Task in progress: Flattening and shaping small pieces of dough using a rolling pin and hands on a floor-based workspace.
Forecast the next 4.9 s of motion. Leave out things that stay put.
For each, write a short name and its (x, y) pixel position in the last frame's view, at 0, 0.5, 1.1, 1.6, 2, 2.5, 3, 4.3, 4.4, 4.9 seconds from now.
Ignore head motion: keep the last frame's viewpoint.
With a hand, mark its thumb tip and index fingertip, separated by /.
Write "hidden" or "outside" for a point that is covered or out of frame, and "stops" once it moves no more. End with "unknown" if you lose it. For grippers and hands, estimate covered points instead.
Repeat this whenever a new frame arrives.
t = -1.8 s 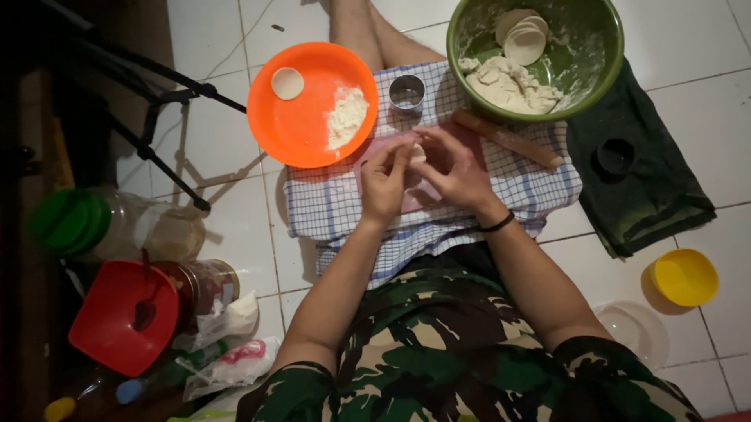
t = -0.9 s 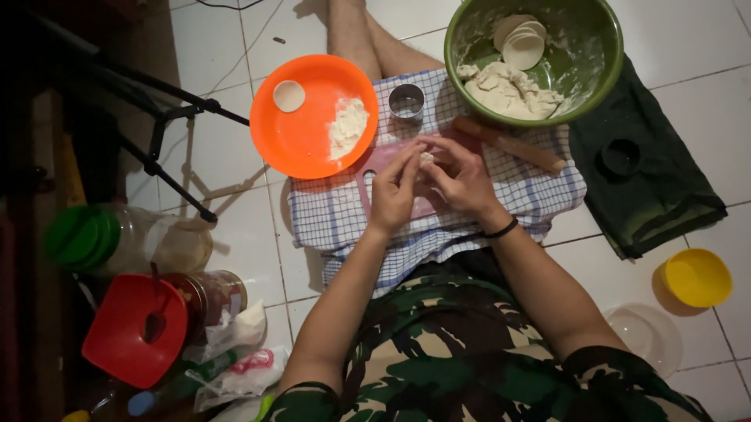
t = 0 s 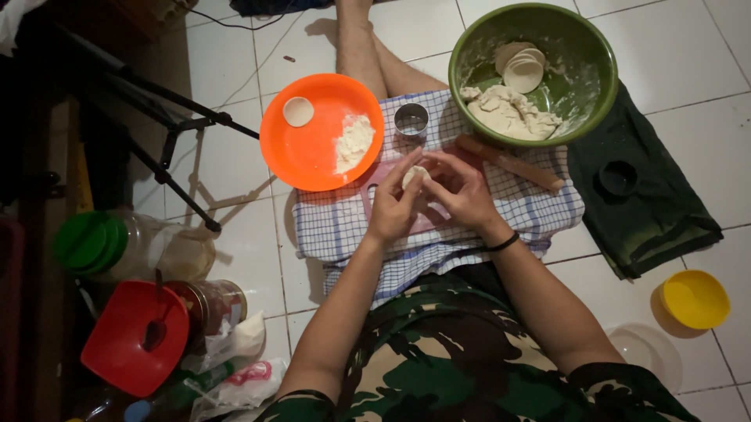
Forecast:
small white dough round: (414, 177) (425, 174) (424, 177) (426, 179) (420, 177) (423, 177) (411, 172) (423, 166) (423, 164) (424, 177)
right hand: (421, 182)/(422, 153) (421, 181)/(425, 147) (414, 190)/(414, 153) (413, 195)/(414, 152) (404, 201)/(409, 148) (408, 197)/(412, 151) (411, 187)/(425, 141) (422, 178)/(441, 128) (426, 174)/(441, 128) (415, 190)/(421, 144)

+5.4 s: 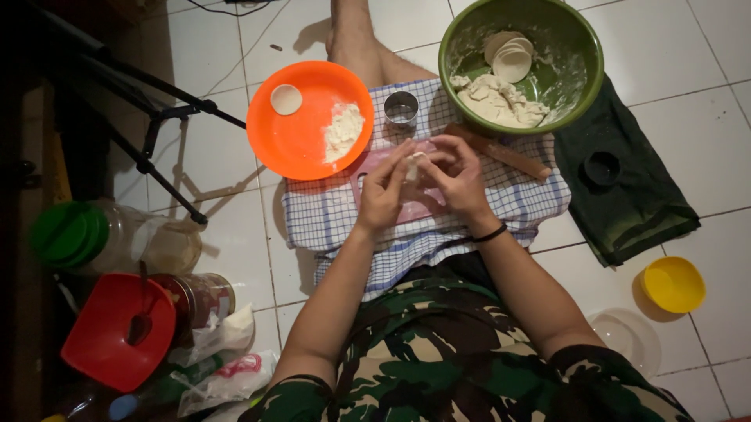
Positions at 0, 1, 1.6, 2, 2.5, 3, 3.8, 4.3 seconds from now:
left hand: (408, 164)/(416, 143) (406, 168)/(417, 163) (403, 160)/(409, 136) (408, 161)/(414, 143) (408, 161)/(413, 139) (395, 154)/(404, 144) (404, 158)/(403, 151) (405, 159)/(404, 155)
right hand: (420, 162)/(430, 136) (405, 191)/(400, 143) (405, 182)/(410, 135) (420, 167)/(433, 125) (411, 178)/(415, 135) (391, 193)/(402, 138) (417, 162)/(424, 136) (409, 171)/(413, 154)

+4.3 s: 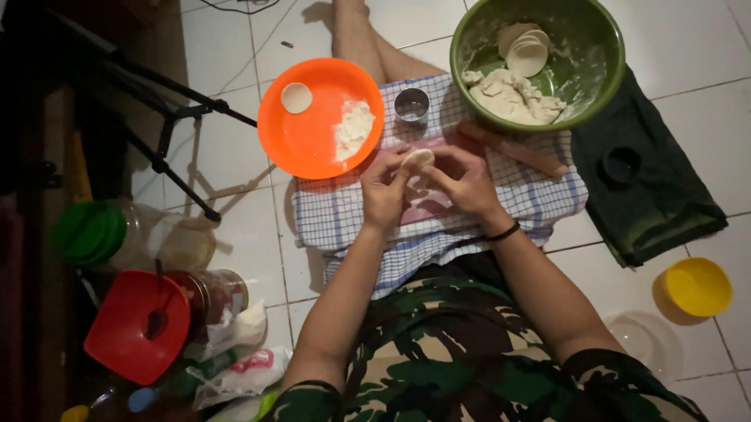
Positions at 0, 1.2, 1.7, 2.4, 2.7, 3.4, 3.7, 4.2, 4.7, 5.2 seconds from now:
right hand: (421, 170)/(424, 153) (423, 173)/(426, 153) (427, 168)/(426, 160) (423, 173)/(422, 168) (424, 171)/(422, 168) (435, 158)/(428, 159) (414, 176)/(418, 139) (423, 181)/(412, 163) (422, 179)/(411, 162) (421, 170)/(409, 150)

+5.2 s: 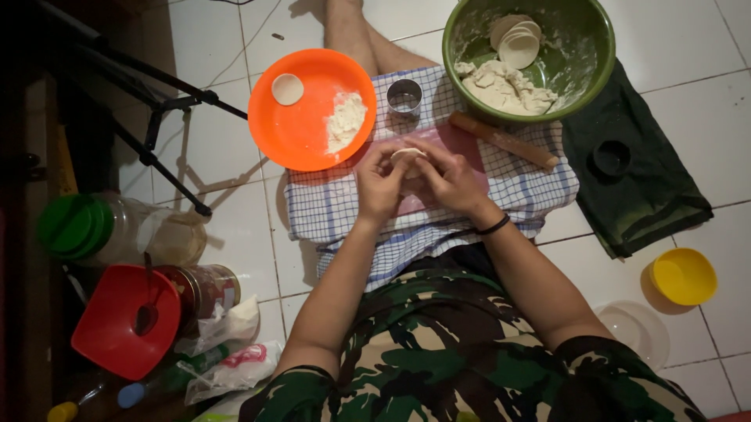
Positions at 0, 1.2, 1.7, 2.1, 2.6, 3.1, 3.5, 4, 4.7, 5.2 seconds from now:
right hand: (414, 162)/(402, 142) (418, 156)/(416, 149) (427, 147)/(419, 141) (413, 176)/(413, 127) (412, 179)/(423, 124) (424, 159)/(426, 134) (421, 161)/(420, 143) (423, 153)/(424, 147) (424, 158)/(427, 157) (423, 156)/(425, 154)

